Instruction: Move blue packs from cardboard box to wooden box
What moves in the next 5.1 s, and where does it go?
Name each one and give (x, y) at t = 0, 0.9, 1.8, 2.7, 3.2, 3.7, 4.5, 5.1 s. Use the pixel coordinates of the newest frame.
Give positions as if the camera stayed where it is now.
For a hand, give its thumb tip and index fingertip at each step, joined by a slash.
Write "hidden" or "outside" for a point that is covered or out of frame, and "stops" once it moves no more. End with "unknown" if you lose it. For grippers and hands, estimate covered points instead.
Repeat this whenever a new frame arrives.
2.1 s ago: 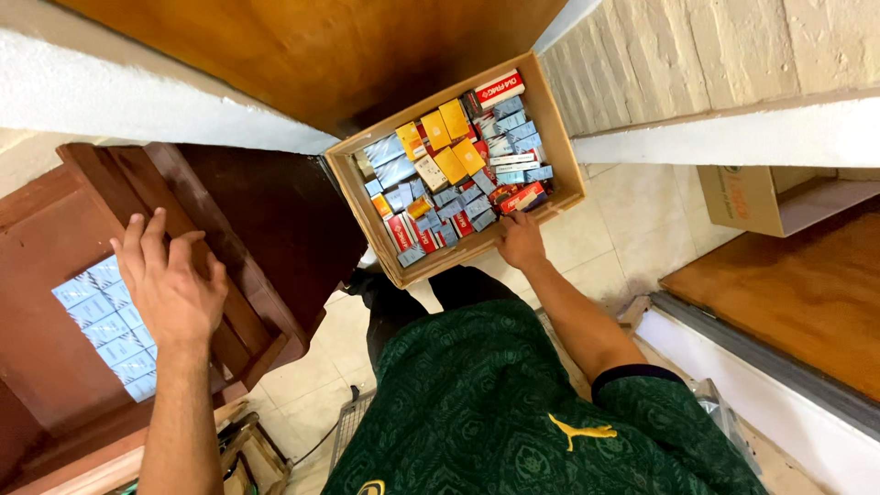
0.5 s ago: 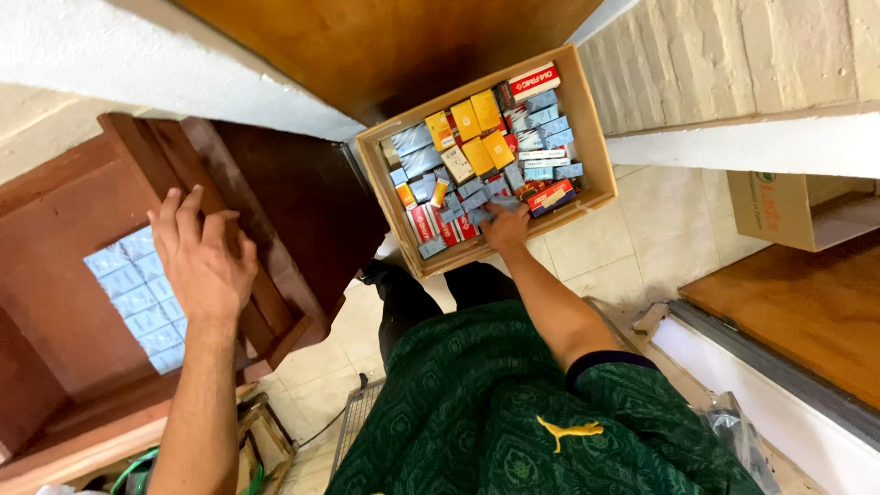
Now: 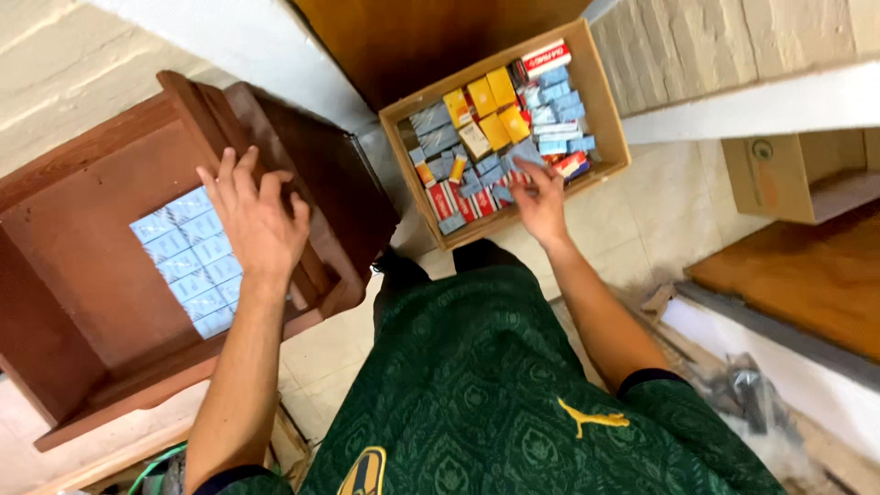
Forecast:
light blue pack: (521, 157) outside (112, 383) (127, 369) (88, 382) (165, 302) (187, 214) (201, 159)
left hand: (293, 200)/(286, 182) (148, 340)/(126, 322) (168, 346)/(175, 320) (171, 346)/(171, 328) (111, 372)/(117, 351) (179, 289)/(181, 274) (129, 250)/(109, 226) (143, 234)/(131, 219)
right hand: (507, 188)/(513, 163) (176, 401)/(149, 381) (209, 352)/(191, 330) (210, 349)/(194, 327) (183, 356)/(165, 334) (186, 311)/(156, 287) (209, 182)/(204, 169) (474, 173)/(473, 170)

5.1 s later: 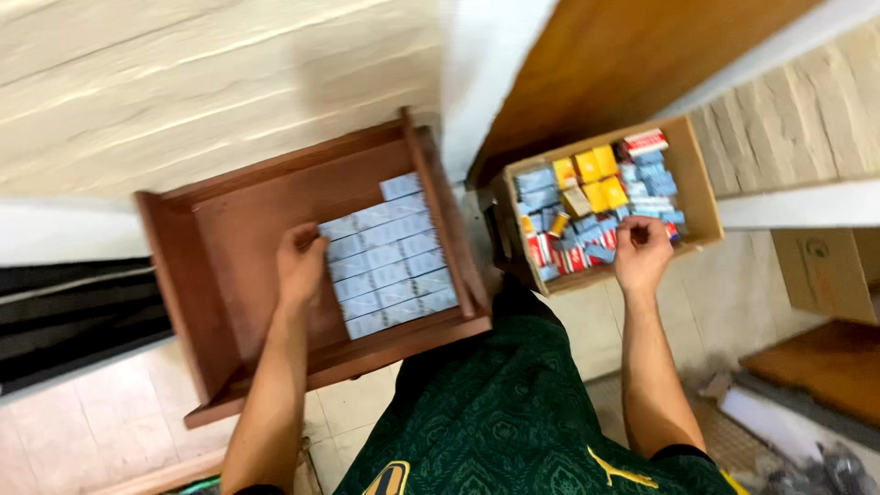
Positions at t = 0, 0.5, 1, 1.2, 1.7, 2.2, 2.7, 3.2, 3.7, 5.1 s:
light blue pack: hidden hidden hidden hidden hidden hidden hidden (573, 241) (535, 263) (354, 193)
left hand: (329, 239)/(318, 226) (469, 218)/(463, 192) (490, 218)/(490, 194) (487, 217)/(488, 196) (487, 206)/(489, 196) (490, 207)/(493, 198) (498, 208)/(499, 201) (498, 220)/(498, 213) (541, 275)/(533, 232) (343, 214)/(335, 187)
right hand: (622, 223)/(624, 219) (639, 248)/(638, 239) (536, 220)/(535, 216) (527, 239)/(520, 221) (531, 228)/(529, 209) (532, 217)/(536, 211) (528, 205)/(523, 197) (575, 240)/(584, 234) (554, 262)/(555, 248) (402, 277)/(407, 240)

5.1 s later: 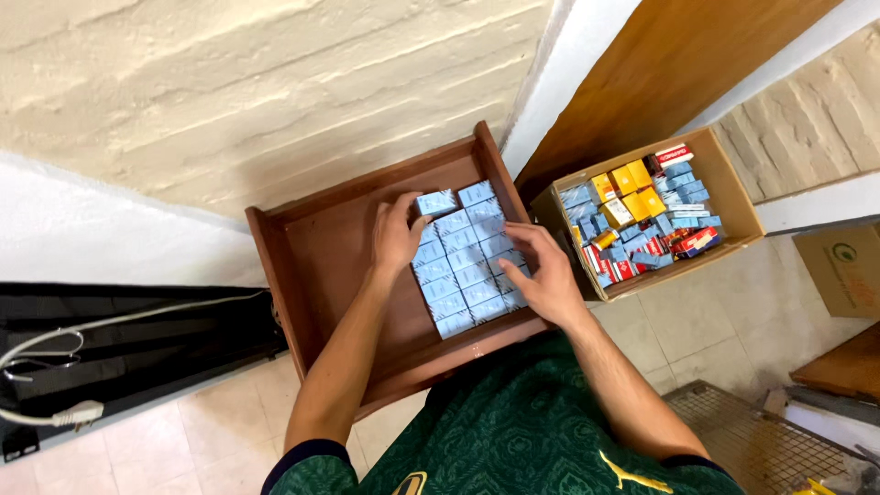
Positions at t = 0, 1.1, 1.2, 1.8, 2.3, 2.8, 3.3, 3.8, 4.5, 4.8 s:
left hand: (430, 219)/(421, 196) (459, 208)/(448, 204) (459, 207)/(446, 204) (475, 209)/(451, 187) (484, 202)/(451, 160) (558, 186)/(536, 145) (561, 184)/(541, 155) (551, 190)/(541, 158) (597, 269)/(577, 234) (538, 321)/(527, 296)
right hand: (501, 263)/(505, 229) (577, 358)/(576, 351) (585, 377)/(579, 377) (632, 413)/(611, 414) (624, 377)/(604, 367) (656, 348)/(630, 340) (678, 328)/(647, 326) (826, 294)/(774, 281) (656, 247)/(649, 240) (508, 235)/(498, 223)

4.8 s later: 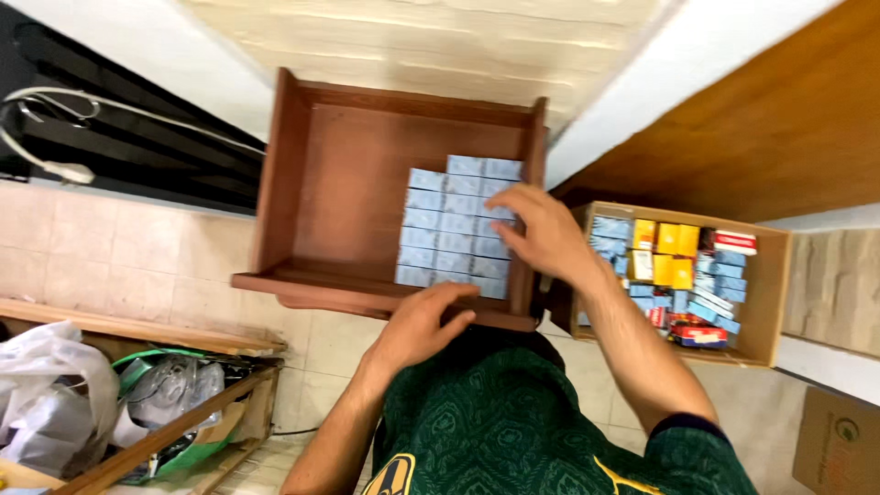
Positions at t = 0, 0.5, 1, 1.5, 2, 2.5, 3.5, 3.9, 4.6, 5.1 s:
light blue pack: (502, 169) hidden hidden hidden hidden hidden hidden hidden (366, 243) (372, 245)
light blue pack: (465, 165) (462, 164) (458, 156) (452, 161) (453, 155) (466, 143) (352, 155) (367, 186) (378, 267) (378, 267)
left hand: (474, 319)/(481, 292) (358, 253)/(364, 244) (355, 255)/(360, 252) (353, 255)/(356, 252) (354, 253)/(357, 250) (353, 254)/(357, 248) (344, 251)/(349, 228) (353, 207)/(350, 174) (328, 259)/(347, 250) (352, 267)/(366, 262)
right hand: (493, 226)/(490, 209) (486, 171)/(443, 149) (480, 161)/(442, 143) (471, 156)/(431, 141) (466, 170)/(437, 135) (459, 166)/(470, 130) (377, 154)/(368, 131) (371, 170)/(364, 158) (368, 251)/(365, 230) (379, 260)/(380, 238)

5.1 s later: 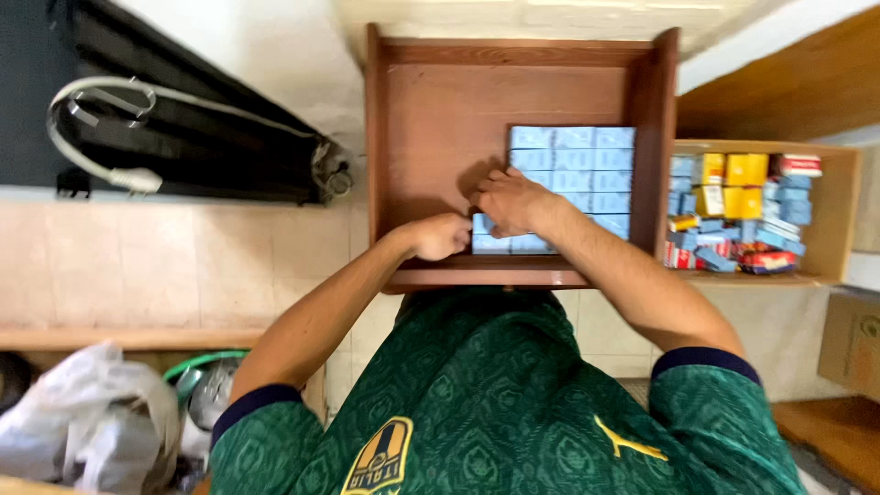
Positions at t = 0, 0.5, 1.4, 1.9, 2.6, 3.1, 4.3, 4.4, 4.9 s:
light blue pack: (483, 223) (503, 213) stops
left hand: (463, 249)/(470, 241) (490, 250)/(472, 241) (725, 193)/(733, 166) (727, 145)/(731, 139) (703, 132)/(714, 133) (704, 131)/(712, 137) (726, 141)/(728, 144) (729, 142)/(730, 145) (723, 149)/(726, 147)
right hand: (496, 239)/(489, 214) (633, 294)/(634, 264) (752, 294)/(752, 296) (745, 280)/(740, 280) (794, 212)/(828, 206) (770, 210)/(809, 205) (698, 254)/(724, 231) (689, 253)/(721, 230) (688, 242)/(710, 240)

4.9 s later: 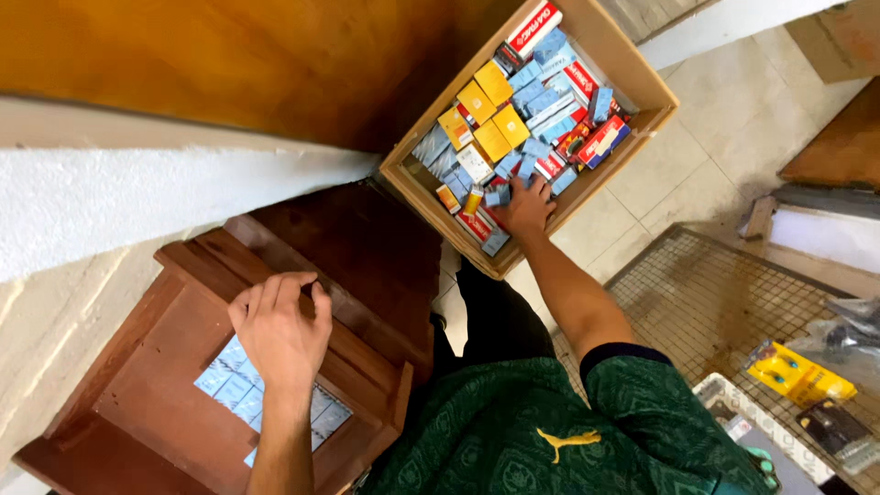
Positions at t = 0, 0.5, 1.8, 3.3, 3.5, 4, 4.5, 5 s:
light blue pack: (495, 242) hidden (227, 455) hidden hidden hidden hidden hidden
left hand: (315, 283)/(314, 282) (301, 303)/(304, 299) outside/(220, 492) (377, 384)/(349, 340) (369, 369)/(350, 339) (368, 356)/(351, 334) (370, 359)/(354, 338) (370, 369)/(359, 349)
right hand: (492, 212)/(512, 188) (483, 244)/(493, 218) (234, 454)/(219, 446) (482, 265)/(475, 249) (464, 209)/(442, 193) (470, 194)/(431, 179) (459, 225)/(449, 202) (487, 236)/(497, 208)

